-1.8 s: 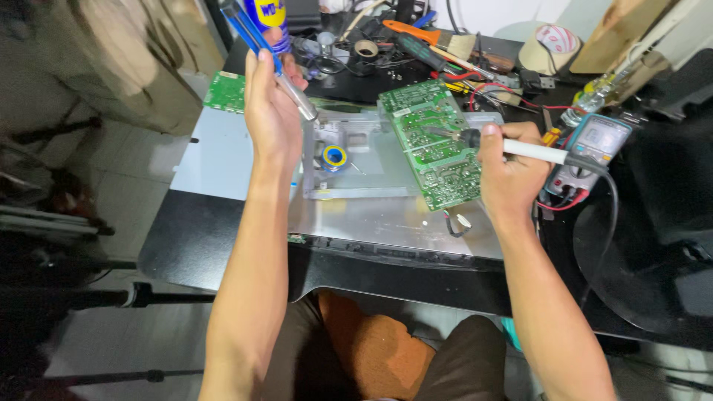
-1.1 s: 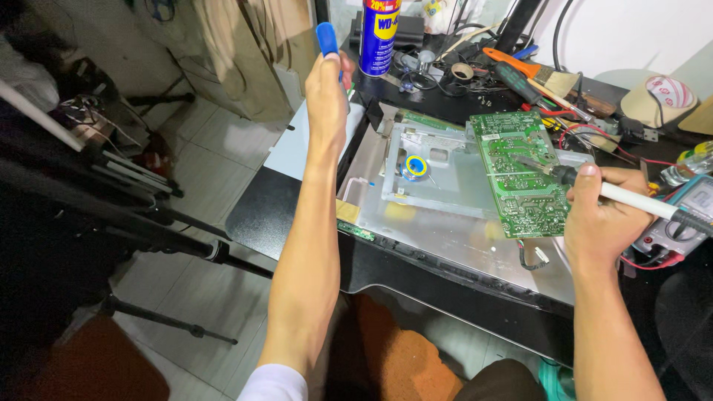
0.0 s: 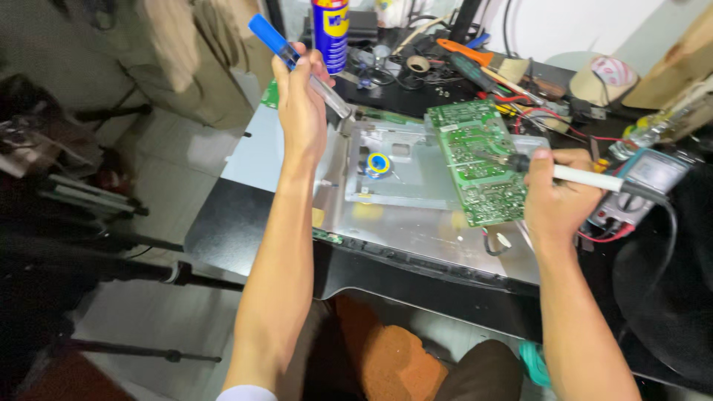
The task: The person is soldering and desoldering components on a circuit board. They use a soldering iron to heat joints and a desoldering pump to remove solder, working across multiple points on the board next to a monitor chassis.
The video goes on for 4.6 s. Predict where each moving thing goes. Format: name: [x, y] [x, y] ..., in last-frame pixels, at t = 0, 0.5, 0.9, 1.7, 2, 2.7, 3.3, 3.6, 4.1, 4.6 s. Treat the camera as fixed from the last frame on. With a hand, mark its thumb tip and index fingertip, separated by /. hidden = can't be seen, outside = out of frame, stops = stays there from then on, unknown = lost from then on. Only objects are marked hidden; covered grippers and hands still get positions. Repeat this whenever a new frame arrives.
blue and silver desoldering pump: [303, 70] [406, 93] [407, 95] [410, 98] [413, 101] [417, 103] [419, 103] [422, 104] [422, 104] [440, 111]
white-handled soldering iron: [555, 170] [541, 173] stops
left hand: [303, 58]/[303, 48] [402, 89]/[400, 71] [407, 91]/[401, 75] [411, 95]/[406, 79] [416, 98]/[411, 82] [422, 104]/[416, 87] [424, 104]/[419, 87] [428, 105]/[421, 86] [429, 105]/[421, 87] [454, 116]/[443, 99]
right hand: [541, 150]/[547, 161] [523, 158]/[529, 168] stops

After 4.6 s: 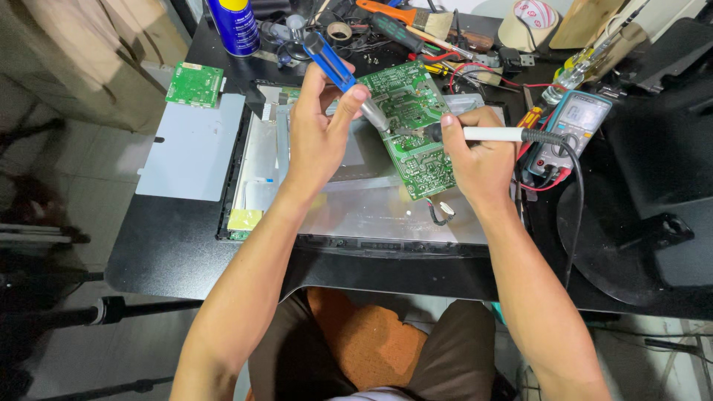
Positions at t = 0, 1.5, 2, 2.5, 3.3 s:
blue and silver desoldering pump: [349, 86] [280, 78] [340, 84] [307, 67] [316, 76]
white-handled soldering iron: [467, 133] [498, 120] [512, 117] [473, 137] [462, 152]
left hand: [363, 89]/[350, 71] [310, 82]/[294, 90] [346, 100]/[337, 64] [310, 68]/[303, 41] [315, 70]/[311, 52]
right hand: [447, 119]/[454, 131] [473, 96]/[478, 81] [492, 105]/[482, 96] [453, 126]/[455, 132] [441, 138]/[444, 139]

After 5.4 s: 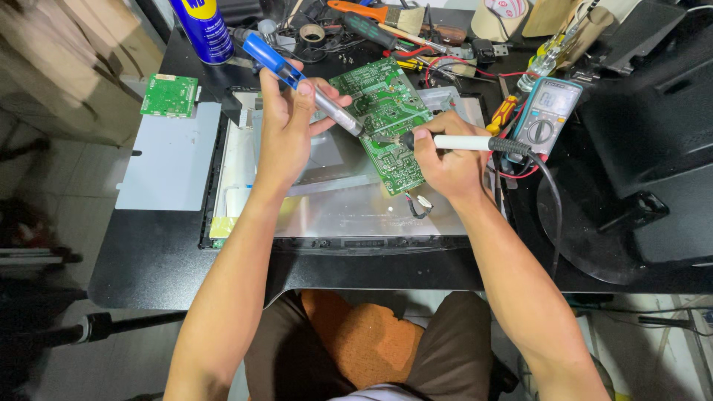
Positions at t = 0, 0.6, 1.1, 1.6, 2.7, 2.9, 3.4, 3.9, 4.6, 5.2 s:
blue and silver desoldering pump: [303, 86] [320, 88] [238, 62] [142, 91] [297, 91] [291, 88] [291, 86] [300, 89] stops
white-handled soldering iron: [438, 141] [470, 133] [484, 123] [456, 116] [451, 130] [447, 133] stops
left hand: [304, 81]/[301, 68] [327, 87]/[318, 72] [234, 57]/[226, 26] [104, 72]/[144, 81] [293, 85]/[295, 67] [288, 82]/[287, 66] [288, 81]/[281, 66] [302, 88]/[294, 70] [309, 91]/[300, 72] [308, 91]/[300, 72]
right hand: [419, 128]/[422, 134] [447, 116]/[448, 120] [462, 104]/[475, 104] [425, 110]/[440, 100] [434, 118]/[441, 126] [429, 121]/[439, 129] stops

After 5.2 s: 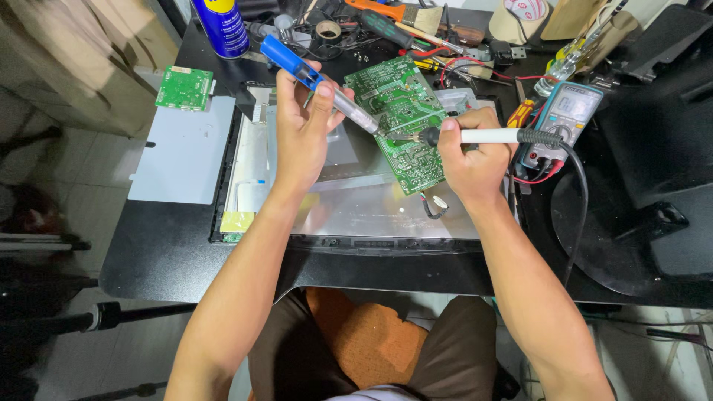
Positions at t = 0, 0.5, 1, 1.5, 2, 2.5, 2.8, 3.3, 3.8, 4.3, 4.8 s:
blue and silver desoldering pump: [321, 86] [326, 86] [330, 85] [175, 72] [145, 82] [261, 67] [320, 81] [325, 85] [327, 88] stops
white-handled soldering iron: [463, 136] [465, 135] [497, 122] [495, 121] [504, 116] [488, 127] [478, 129] stops
left hand: [324, 85]/[316, 67] [331, 87]/[321, 67] [339, 85]/[326, 62] [143, 53]/[184, 60] [127, 67]/[155, 71] [260, 66]/[254, 43] [323, 83]/[315, 61] [329, 86]/[321, 66] [332, 89]/[323, 71] [332, 90]/[324, 72] [337, 94]/[328, 75]
right hand: [447, 119]/[455, 131] [448, 120]/[456, 131] [479, 103]/[480, 118] [483, 100]/[486, 114] [493, 100]/[494, 110] [475, 109]/[479, 122] [464, 112]/[470, 125] stops

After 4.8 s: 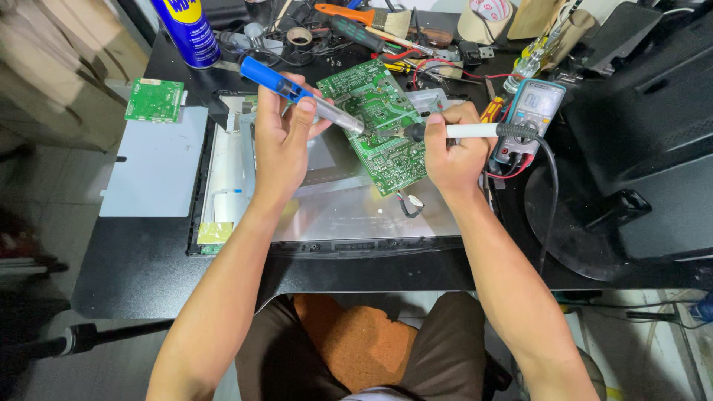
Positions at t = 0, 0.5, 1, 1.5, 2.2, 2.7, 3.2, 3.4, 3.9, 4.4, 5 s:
blue and silver desoldering pump: [304, 97] [305, 97] [326, 99] [286, 75] [130, 86] [104, 90] [154, 84] [208, 85] [318, 149] [328, 154] [334, 155]
white-handled soldering iron: [449, 131] [449, 131] [447, 133] [458, 130] [467, 127] [467, 125] [458, 133] [457, 132] [455, 133] [462, 128] [458, 137]
left hand: [309, 99]/[301, 81] [312, 101]/[303, 82] [341, 104]/[325, 84] [295, 78]/[281, 52] [97, 55]/[142, 86] [89, 80]/[123, 88] [150, 79]/[154, 71] [221, 80]/[211, 68] [346, 145]/[338, 130] [363, 161]/[350, 151] [362, 160]/[356, 157]
right hand: [433, 114]/[440, 128] [434, 114]/[440, 128] [432, 116]/[438, 130] [442, 113]/[446, 125] [456, 119]/[456, 124] [454, 115]/[456, 123] [443, 118]/[448, 129] [441, 116]/[446, 130] [438, 117]/[443, 129] [448, 113]/[443, 128] [443, 120]/[434, 132]

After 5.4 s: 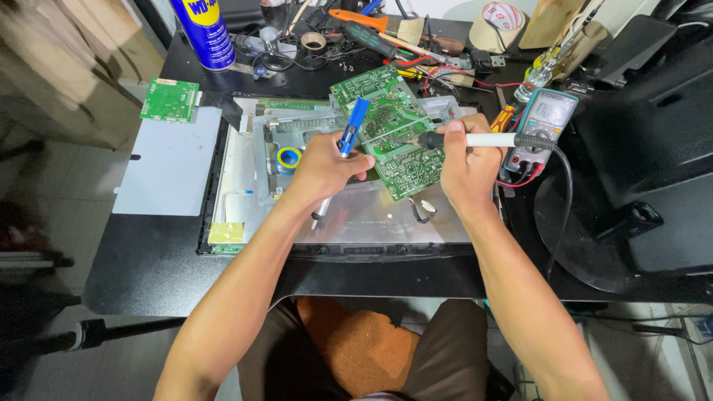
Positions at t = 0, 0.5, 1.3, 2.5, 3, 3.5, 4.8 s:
blue and silver desoldering pump: [343, 156] [311, 134] [317, 102] [214, 90] [221, 84] [311, 91] [322, 97]
left hand: [373, 162]/[364, 160] [323, 104]/[330, 110] [319, 95]/[322, 70] [141, 68]/[214, 89] [199, 77]/[223, 71] [315, 95]/[303, 63] [324, 97]/[314, 75]
right hand: [455, 124]/[445, 135] [463, 117]/[460, 133] [463, 116]/[459, 131] stops

